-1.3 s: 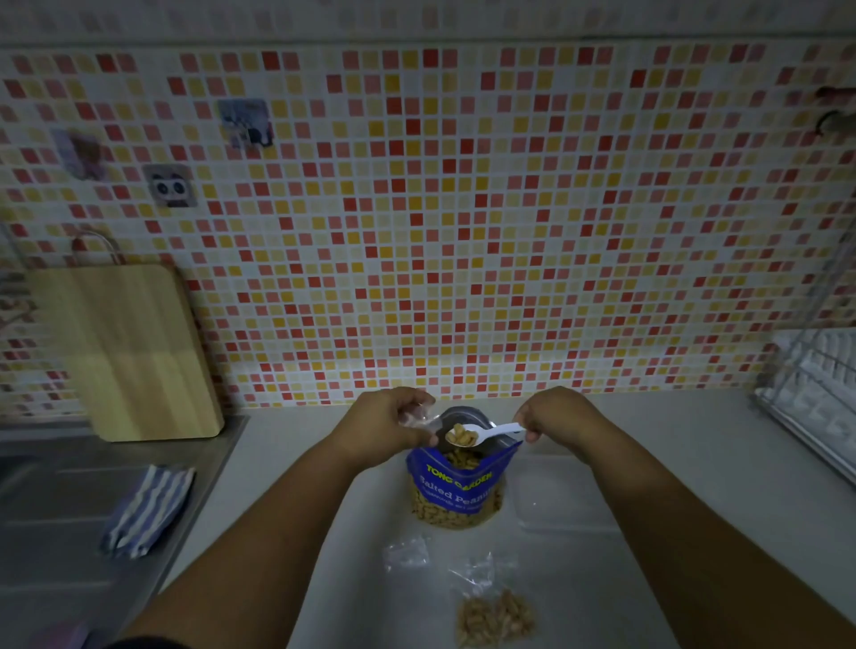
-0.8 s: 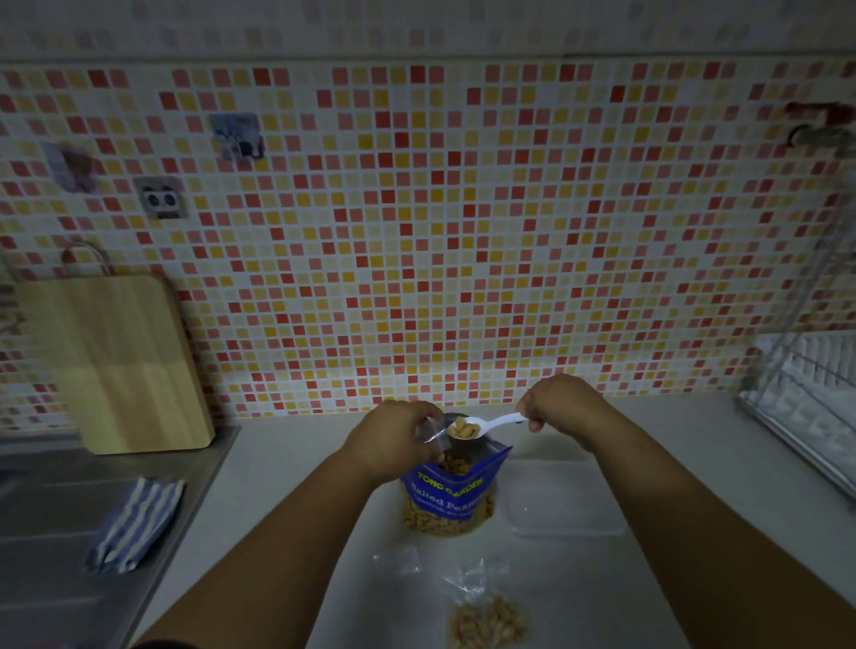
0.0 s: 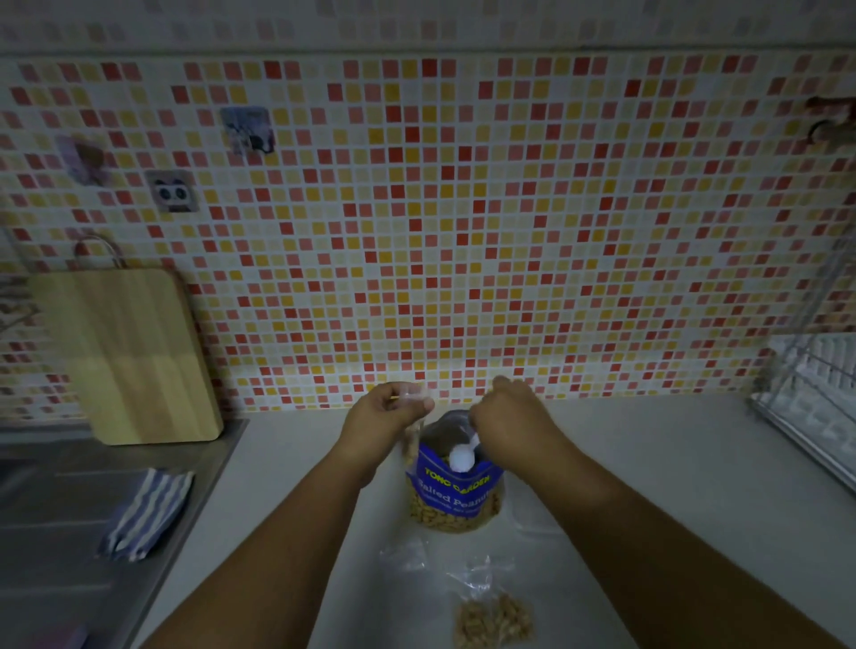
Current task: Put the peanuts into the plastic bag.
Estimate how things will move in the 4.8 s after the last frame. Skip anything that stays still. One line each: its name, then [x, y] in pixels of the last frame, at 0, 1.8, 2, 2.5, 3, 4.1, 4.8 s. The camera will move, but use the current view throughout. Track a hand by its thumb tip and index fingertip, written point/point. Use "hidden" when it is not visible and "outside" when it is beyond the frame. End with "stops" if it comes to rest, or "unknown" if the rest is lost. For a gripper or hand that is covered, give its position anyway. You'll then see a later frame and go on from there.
white plastic spoon: [468, 450] [490, 418] [462, 412] [471, 461] [500, 449] stops
small clear zip bag: [412, 431] [455, 430] [453, 424] [414, 443] [443, 540] [481, 597] [490, 601]
small clear zip bag: [405, 558] [405, 558] [405, 558] [405, 558] hidden [406, 569] [435, 543]
left hand: [429, 398]/[423, 389] [469, 445]/[465, 411] [472, 424]/[458, 392] [428, 408]/[417, 395] [463, 527]/[452, 500] [378, 554]/[384, 562] [442, 556]/[451, 538]
right hand: [479, 430]/[480, 416] [517, 397]/[516, 410] [469, 395]/[462, 390] [483, 438]/[481, 432] [445, 534]/[453, 535] [496, 554]/[504, 561] [452, 528]/[449, 531]

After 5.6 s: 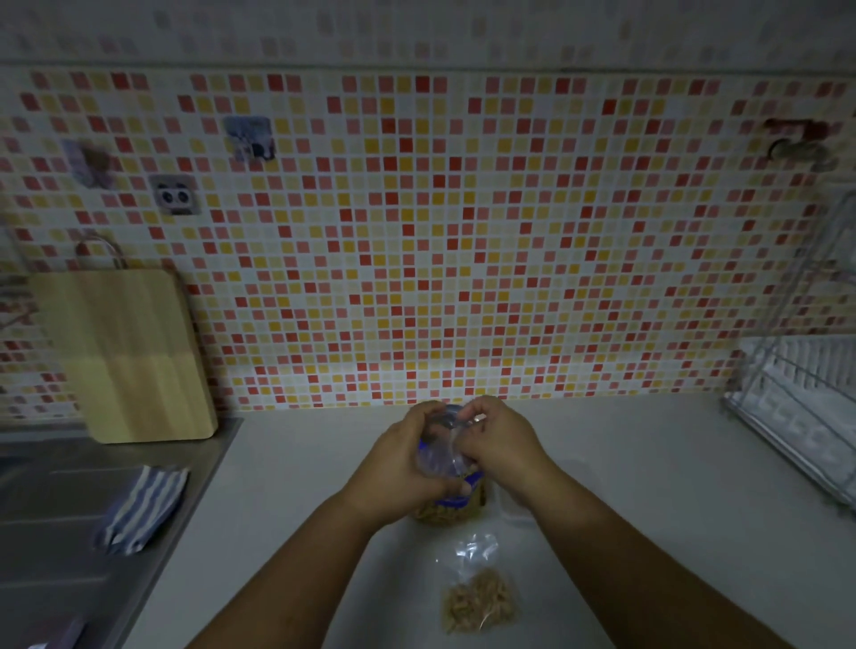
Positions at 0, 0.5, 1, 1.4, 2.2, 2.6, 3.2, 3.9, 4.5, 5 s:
white plastic spoon: hidden hidden hidden [449, 450] [463, 444] [485, 420] [459, 409] [455, 451] [457, 441] [448, 457]
small clear zip bag: [443, 446] [432, 437] [416, 429] [408, 426] [394, 420] [419, 425] [444, 414] [406, 424] [403, 422] [408, 429]
left hand: [471, 488]/[452, 405] [451, 457]/[447, 423] [436, 443]/[431, 419] [427, 426]/[417, 407] [414, 413]/[408, 400] [434, 440]/[425, 401] [465, 427]/[452, 397] [415, 392]/[410, 385] [413, 395]/[409, 383] [424, 404]/[414, 391]
right hand: [460, 443]/[456, 422] [449, 419]/[445, 406] [481, 429]/[479, 419] [460, 434]/[466, 420] [490, 427]/[489, 437] [530, 417]/[525, 411] [471, 386]/[466, 385] [469, 436]/[470, 424] [490, 433]/[493, 444] [461, 436]/[462, 434]

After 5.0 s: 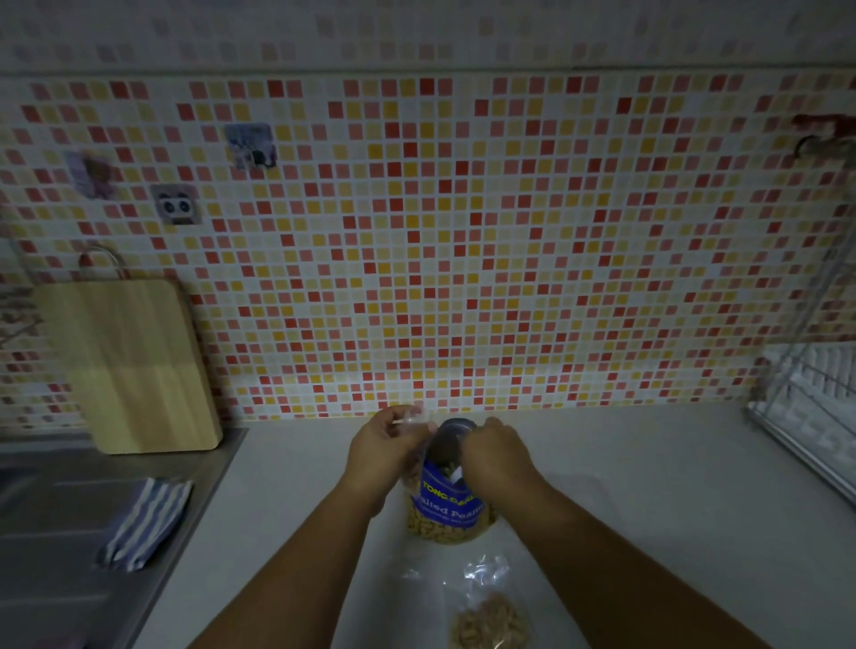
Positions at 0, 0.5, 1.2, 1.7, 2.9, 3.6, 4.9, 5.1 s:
white plastic spoon: [456, 474] [462, 454] [495, 419] [461, 375] [486, 465] [486, 465] hidden hidden
small clear zip bag: [413, 447] [413, 443] [435, 432] [429, 438] [432, 587] [434, 594] [442, 600] [442, 600]
small clear zip bag: [411, 577] [411, 577] [411, 577] hidden hidden [369, 529] [442, 445] [438, 439]
left hand: [430, 421]/[420, 406] [429, 414]/[424, 402] [451, 442]/[441, 408] [444, 420]/[437, 409] [412, 539]/[417, 540] [367, 561]/[373, 556] [467, 467]/[456, 405] [457, 456]/[453, 420]
right hand: [469, 453]/[470, 451] [494, 443]/[490, 451] [542, 414]/[533, 407] [500, 368]/[488, 364] [443, 573]/[447, 588] [419, 577]/[431, 548] [463, 437]/[463, 426] [460, 423]/[456, 416]

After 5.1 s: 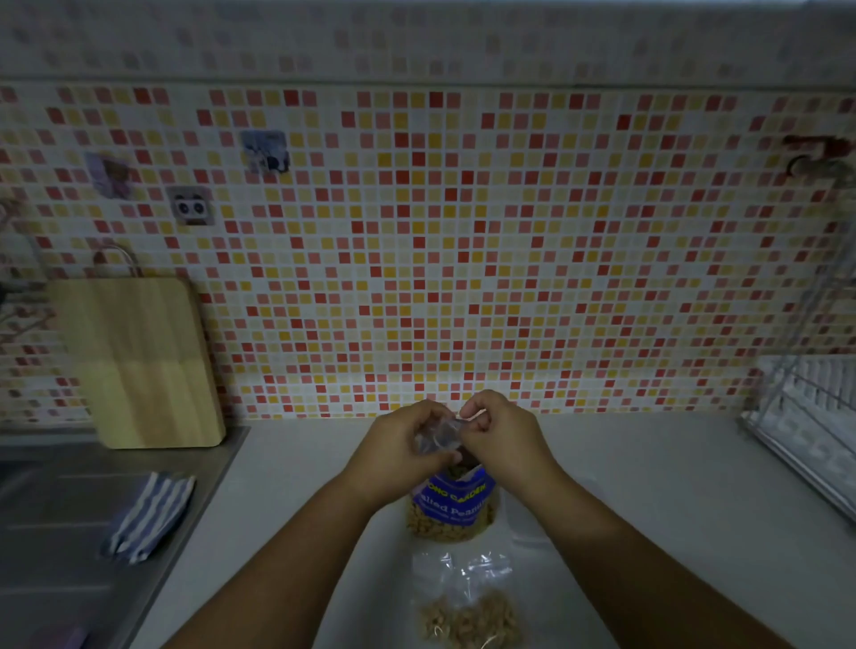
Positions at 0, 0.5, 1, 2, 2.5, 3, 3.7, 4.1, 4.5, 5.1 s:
white plastic spoon: hidden [466, 476] [454, 468] [467, 456] [499, 436] [499, 436] [456, 391] [464, 462] [451, 472] [481, 453]
small clear zip bag: [440, 436] [424, 438] [420, 447] [415, 447] [435, 434] [451, 438] [435, 424] [416, 424] [422, 437] [414, 421]
left hand: [459, 454]/[455, 419] [442, 445]/[433, 413] [439, 436]/[430, 414] [432, 425]/[425, 411] [445, 450]/[443, 414] [451, 447]/[456, 421] [457, 409]/[447, 400] [431, 388]/[426, 381] [443, 406]/[438, 396] [434, 407]/[423, 392]
right hand: [462, 422]/[458, 415] [476, 454]/[472, 427] [457, 458]/[462, 445] [505, 460]/[503, 462] [549, 442]/[535, 431] [549, 438]/[531, 428] [500, 381]/[480, 373] [471, 442]/[473, 428] [448, 469]/[475, 441] [530, 459]/[524, 456]

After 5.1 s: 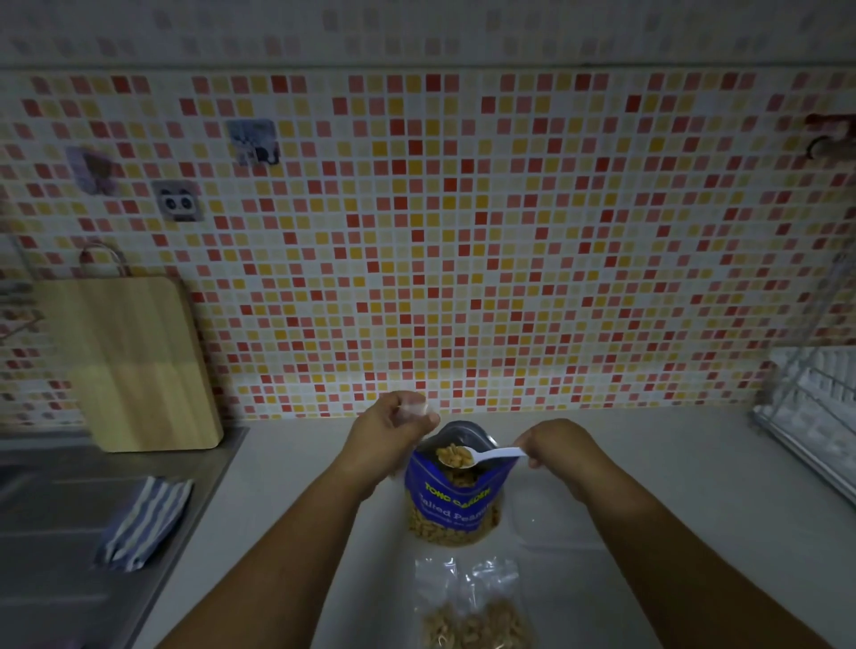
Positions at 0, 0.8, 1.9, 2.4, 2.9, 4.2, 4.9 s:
white plastic spoon: [484, 455] [494, 434] [468, 475] hidden hidden hidden [485, 462]
small clear zip bag: [413, 426] [458, 443] [416, 453] [451, 454] [447, 447] [428, 510] [388, 604]
left hand: [435, 410]/[424, 394] [465, 452]/[461, 422] [435, 407]/[418, 403] [440, 406]/[451, 411] [424, 411]/[434, 419] [412, 466]/[423, 477] [370, 569]/[380, 573]
right hand: [536, 461]/[529, 457] [534, 426]/[527, 424] [467, 445]/[468, 434] [462, 427]/[455, 434] [468, 415]/[466, 421] [451, 475]/[448, 488] [444, 557]/[466, 564]

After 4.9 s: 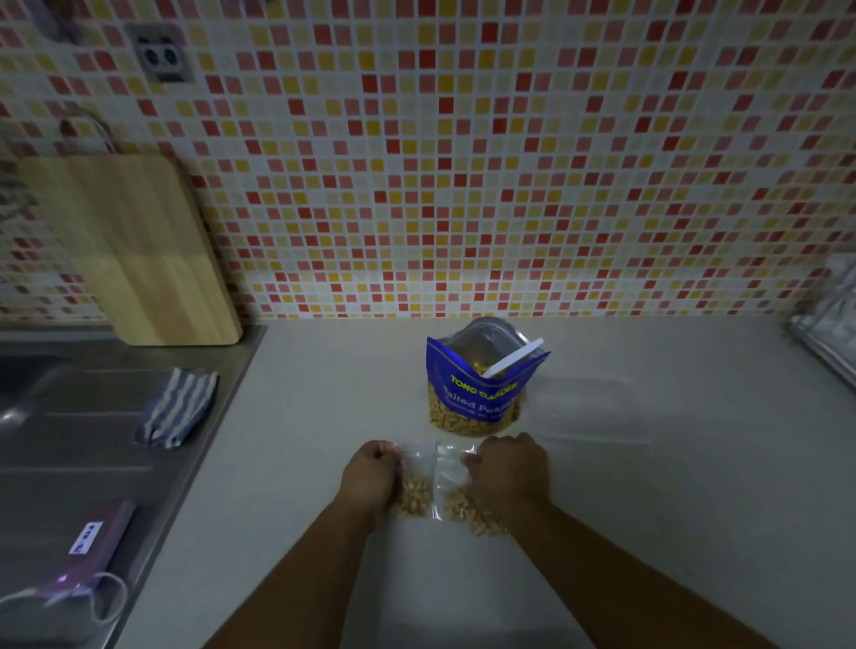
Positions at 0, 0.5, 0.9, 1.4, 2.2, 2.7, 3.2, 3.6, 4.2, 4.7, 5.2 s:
small clear zip bag: [484, 514] [484, 514] [484, 514] [484, 514] [484, 514] [484, 514] [492, 500] [485, 477] [483, 477] [479, 474] [480, 503]
small clear zip bag: [456, 484] [460, 474] [459, 456] [457, 462] [457, 464] [443, 484] [441, 507] stops
left hand: [395, 453]/[404, 457] [416, 446]/[409, 424] [445, 441]/[448, 443] [451, 441]/[455, 439] [442, 437]/[444, 441] [425, 446]/[430, 457] [422, 468]/[423, 440] [462, 454]/[466, 457] [466, 450]/[471, 451] [454, 443]/[454, 447] [445, 461]/[446, 473]
right hand: [467, 444]/[487, 451] [468, 453]/[467, 457] [464, 441]/[465, 438] [455, 437]/[458, 434] [473, 446]/[479, 454] [503, 451]/[492, 438] [491, 480]/[489, 476] [485, 451]/[482, 445] [481, 446]/[480, 443] [489, 445]/[490, 446] [493, 459]/[483, 473]

